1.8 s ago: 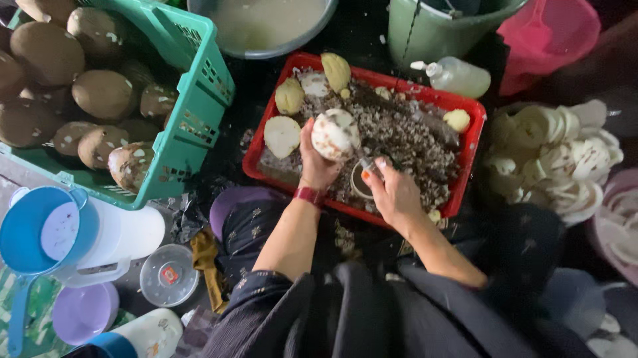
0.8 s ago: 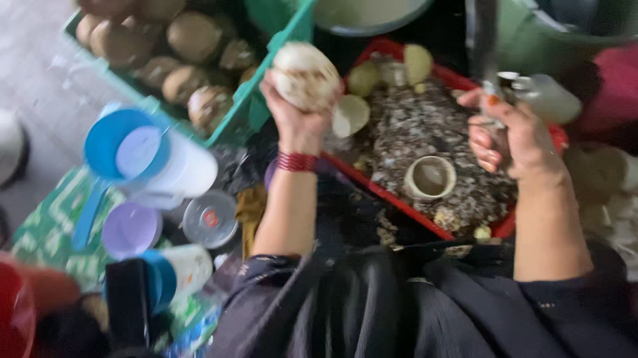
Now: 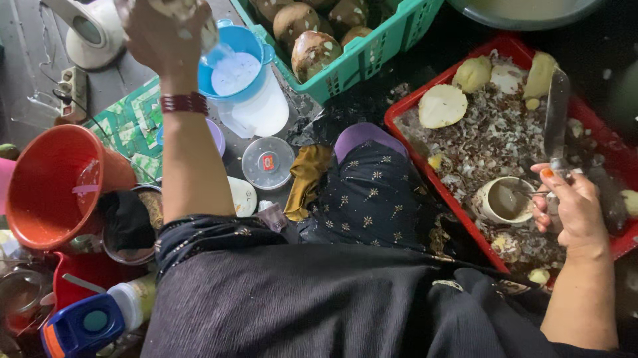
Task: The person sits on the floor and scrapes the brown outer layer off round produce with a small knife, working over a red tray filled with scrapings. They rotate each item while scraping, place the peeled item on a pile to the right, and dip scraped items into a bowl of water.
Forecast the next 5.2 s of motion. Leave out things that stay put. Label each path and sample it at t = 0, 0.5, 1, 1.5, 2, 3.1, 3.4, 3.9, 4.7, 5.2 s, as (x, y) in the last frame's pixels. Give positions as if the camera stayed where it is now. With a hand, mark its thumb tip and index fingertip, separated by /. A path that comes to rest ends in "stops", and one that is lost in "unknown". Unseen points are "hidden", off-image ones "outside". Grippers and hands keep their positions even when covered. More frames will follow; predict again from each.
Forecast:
peeled white coconut: (179, 15) (252, 6) (513, 114) (524, 145) (499, 142) (513, 157) (542, 189) (532, 204) (536, 18) outside
white coconut half: hidden hidden hidden hidden hidden hidden hidden (495, 198) (496, 57) outside
knife: (555, 129) (565, 136) (552, 199) (521, 178) (533, 190) (590, 194) (561, 218) stops
left hand: (201, 9)/outside outside (477, 93)/(510, 87) (494, 124)/(526, 130) (479, 125)/(501, 123) (507, 159)/(511, 127) (545, 206)/(550, 158) (510, 207)/(536, 180) (472, 39)/(474, 21) outside
right hand: (547, 173)/(536, 170) (543, 178)/(536, 176) (544, 215)/(534, 209) (510, 210)/(507, 214) (525, 206)/(529, 209) (572, 228)/(609, 221) (523, 234)/(592, 172) (549, 226)/(573, 186) (540, 29)/(545, 9) outside

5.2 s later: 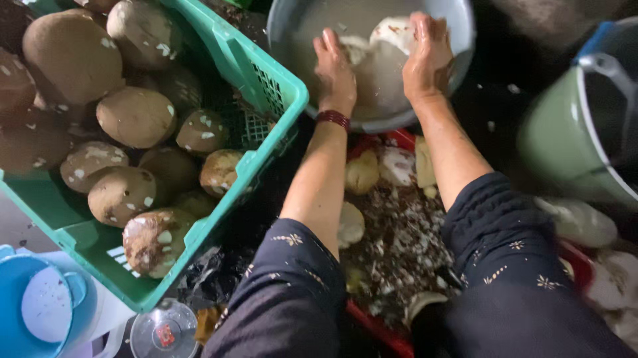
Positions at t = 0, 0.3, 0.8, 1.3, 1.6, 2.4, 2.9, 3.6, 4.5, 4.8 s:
peeled white coconut: (395, 36) (467, 44) (457, 206) (578, 321) outside outside hidden hidden hidden hidden
white coconut half: (351, 48) (367, 68) (436, 207) (502, 274) (592, 338) outside hidden hidden hidden hidden
small brown coconut: hidden hidden hidden hidden hidden hidden hidden hidden outside (399, 128)
left hand: (338, 50)/(336, 37) (354, 72)/(344, 48) (439, 228)/(444, 184) (497, 288)/(498, 245) outside/(584, 315) (367, 214)/(362, 186) (329, 185)/(327, 163) (323, 137)/(310, 117) (163, 81)/(93, 13) (369, 86)/(380, 12)
right hand: (419, 40)/(411, 23) (478, 50)/(488, 38) (456, 225)/(464, 190) (565, 327)/(563, 300) outside/(603, 349) outside outside (502, 307)/(508, 286) (523, 274)/(529, 254) (559, 293)/(562, 270)

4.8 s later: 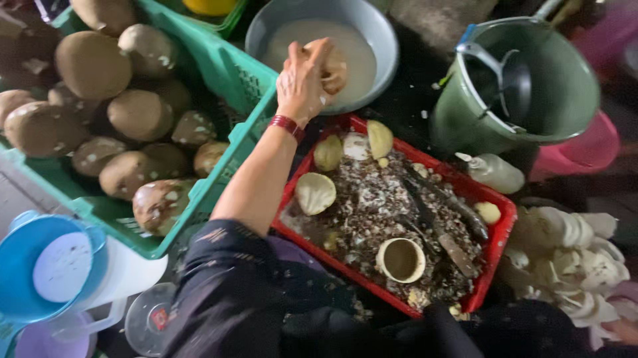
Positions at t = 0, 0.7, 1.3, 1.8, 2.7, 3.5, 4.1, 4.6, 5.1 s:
small brown coconut: (327, 70) (275, 29) stops
brown coconut: (93, 65) (96, 67) (98, 68) (323, 57) hidden (324, 32) stops
brown coconut: (140, 114) (140, 114) (140, 114) (140, 114) (297, 43) (333, 77) (343, 71) (343, 59) (340, 51)
dark brown coconut: (22, 55) hidden hidden hidden hidden hidden (282, 50) (293, 57) (297, 62)
right hand: (493, 243)/(494, 227) (484, 211)/(485, 196) (371, 161)/(362, 147) (323, 57)/(341, 25) (301, 53)/(314, 12) (332, 104)/(339, 100) (344, 86)/(346, 55) (346, 101)/(338, 82) (349, 100)/(350, 86)

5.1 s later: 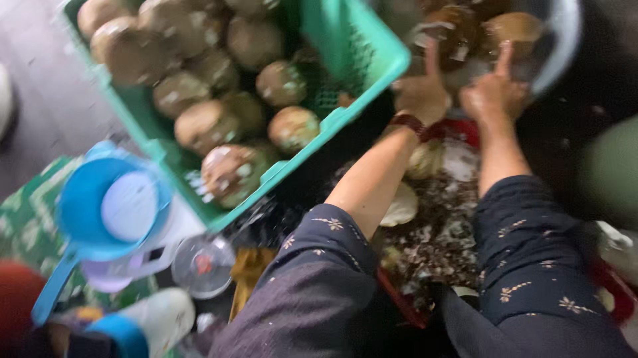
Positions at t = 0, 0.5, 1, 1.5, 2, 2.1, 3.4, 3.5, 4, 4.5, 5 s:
knife: hidden hidden hidden hidden hidden hidden hidden hidden hidden (530, 299) (513, 291)
brown coconut: (512, 35) (524, 28) (524, 28) (524, 28) (524, 28) (524, 28) (504, 52) (500, 54) (516, 48) hidden hidden
brown coconut with white flecks: (206, 127) (219, 116) (253, 49) (426, 42) (414, 18) (426, 10) (448, 15) (451, 8) (503, 22) (505, 186) outside
left hand: (442, 76)/(431, 29) (235, 93)/(228, 72) (314, 76)/(252, 17) (448, 57)/(425, 6) (444, 29)/outside (442, 32)/outside (448, 6)/outside outside (434, 17)/(474, 6) (471, 150)/(457, 100) (475, 307)/(477, 245)
right hand: (473, 94)/(483, 75) (489, 72)/(488, 86) (482, 78)/(499, 71) (474, 94)/(487, 42) (470, 100)/(474, 101) (473, 100)/(471, 97) (466, 96)/(517, 39) (465, 98)/(518, 38) (459, 86)/(503, 59) (556, 255)/(559, 236) (479, 315)/(504, 290)

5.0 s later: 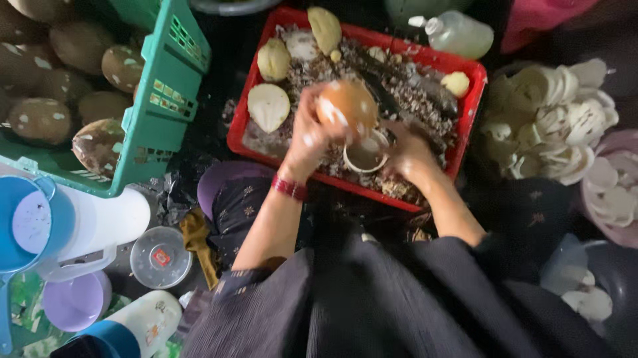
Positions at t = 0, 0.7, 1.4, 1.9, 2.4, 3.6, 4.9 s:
knife: (389, 109) (408, 103) (372, 157) (377, 128) (383, 135) (411, 172) (409, 160)
brown coconut with white flecks: (346, 109) (371, 144) (367, 143) (370, 141) (369, 141) (369, 145) (373, 146)
left hand: (350, 126)/(331, 85) (380, 175)/(362, 114) (377, 173)/(360, 117) (382, 164)/(356, 116) (387, 171)/(365, 113) (379, 181)/(354, 120) (374, 177)/(361, 117)
right hand: (387, 149)/(393, 119) (416, 131)/(422, 96) (373, 174)/(397, 124) (381, 141)/(401, 122) (382, 154)/(395, 123) (407, 132)/(392, 145) (407, 124)/(388, 125)

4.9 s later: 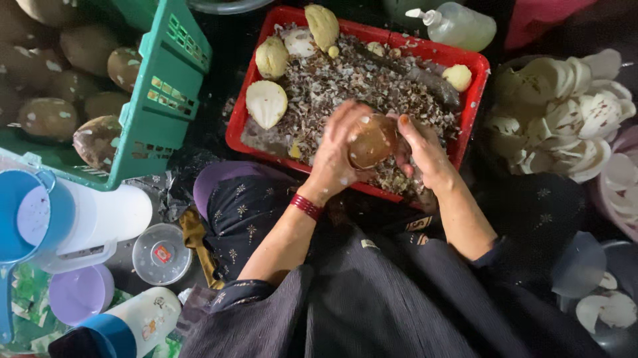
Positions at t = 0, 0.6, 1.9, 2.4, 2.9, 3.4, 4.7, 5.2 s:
knife: (409, 154) (392, 130) (366, 141) (410, 147) (386, 120) (371, 146) (373, 108) (367, 131)
left hand: (374, 172)/(358, 110) (375, 176)/(352, 110) (382, 168)/(357, 113) (382, 169)/(346, 116) (382, 175)/(348, 116) (364, 180)/(366, 114) (382, 167)/(357, 110) (379, 167)/(363, 108)
right hand: (406, 116)/(388, 120) (397, 127)/(391, 151) (374, 156)/(395, 122) (411, 116)/(392, 140) (391, 134)/(388, 121) (375, 154)/(389, 115) (376, 122)/(393, 113) (372, 139)/(392, 115)

